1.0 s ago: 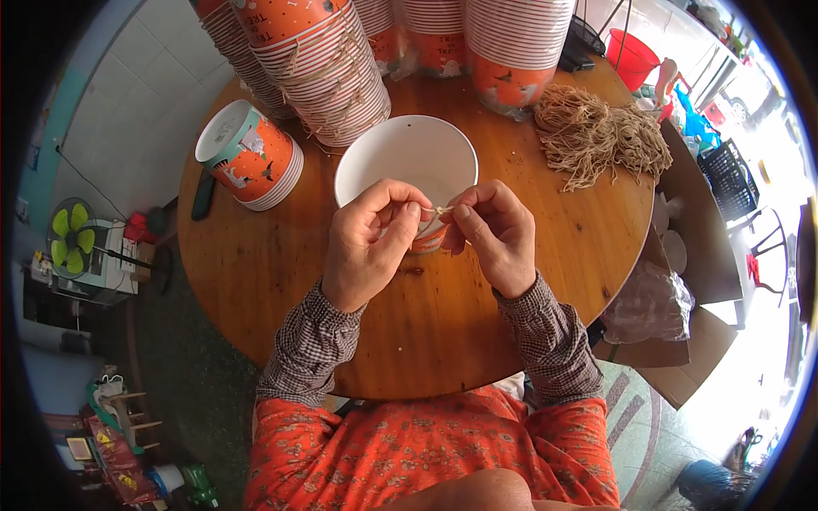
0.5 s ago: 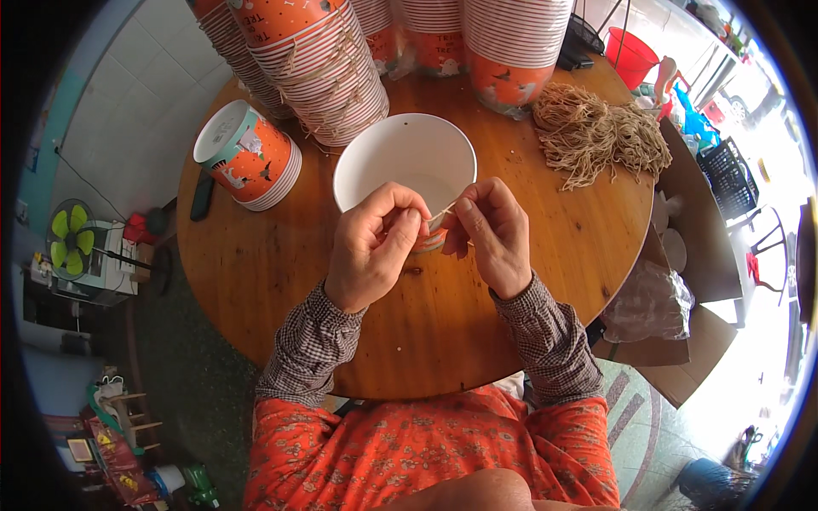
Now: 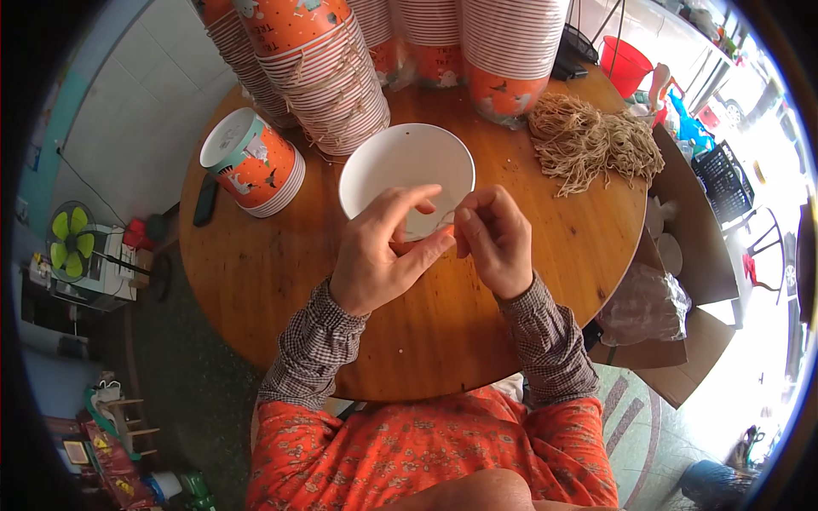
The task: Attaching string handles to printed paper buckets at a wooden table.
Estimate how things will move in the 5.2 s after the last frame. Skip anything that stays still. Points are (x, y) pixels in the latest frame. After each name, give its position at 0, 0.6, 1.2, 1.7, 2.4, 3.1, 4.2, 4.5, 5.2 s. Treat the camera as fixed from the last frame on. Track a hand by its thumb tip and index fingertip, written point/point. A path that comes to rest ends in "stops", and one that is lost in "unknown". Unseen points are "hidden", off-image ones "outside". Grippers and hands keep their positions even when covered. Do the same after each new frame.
orange printed paper bucket with white inside: (406, 180) (397, 190) (398, 210) (352, 241) (352, 241) (352, 241) (363, 253) (360, 250) (348, 247)
tan twine string: (446, 220) (431, 208) (486, 165) (405, 209) (398, 207) (420, 230) (373, 198) (360, 196) (364, 284)
left hand: (441, 225)/(435, 196) (409, 229)/(405, 223) (319, 224)/(330, 214) (396, 269)/(399, 254) (429, 276)/(422, 274) (423, 270)/(414, 255) (310, 284)/(318, 258) (322, 286)/(314, 236) (360, 296)/(340, 238)
right hand: (461, 213)/(464, 215) (450, 187)/(445, 161) (598, 119)/(585, 116) (493, 187)/(483, 190) (449, 271)/(445, 253) (447, 258)/(450, 261) (392, 284)/(399, 279) (390, 279)/(398, 272) (379, 290)/(384, 283)

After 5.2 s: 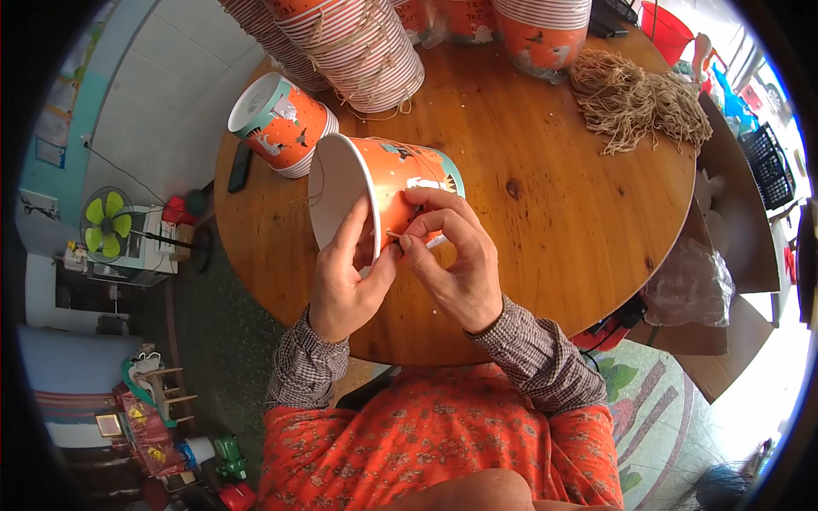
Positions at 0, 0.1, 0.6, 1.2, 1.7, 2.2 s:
orange printed paper bucket with white inside: (380, 198) (376, 201) (377, 203) (405, 188) (404, 188) (420, 190)
tan twine string: (394, 235) (399, 235) (419, 231) (461, 188) (474, 190) (477, 182)
left hand: (390, 249)/(368, 186) (393, 249)/(375, 187) (410, 233)/(413, 223) (442, 215)/(446, 204) (471, 212)/(467, 188) (471, 200)/(471, 203)
right hand: (410, 241)/(416, 234) (411, 241)/(419, 232) (435, 234)/(445, 226) (485, 227)/(477, 201) (488, 199)/(490, 186) (509, 197)/(503, 176)

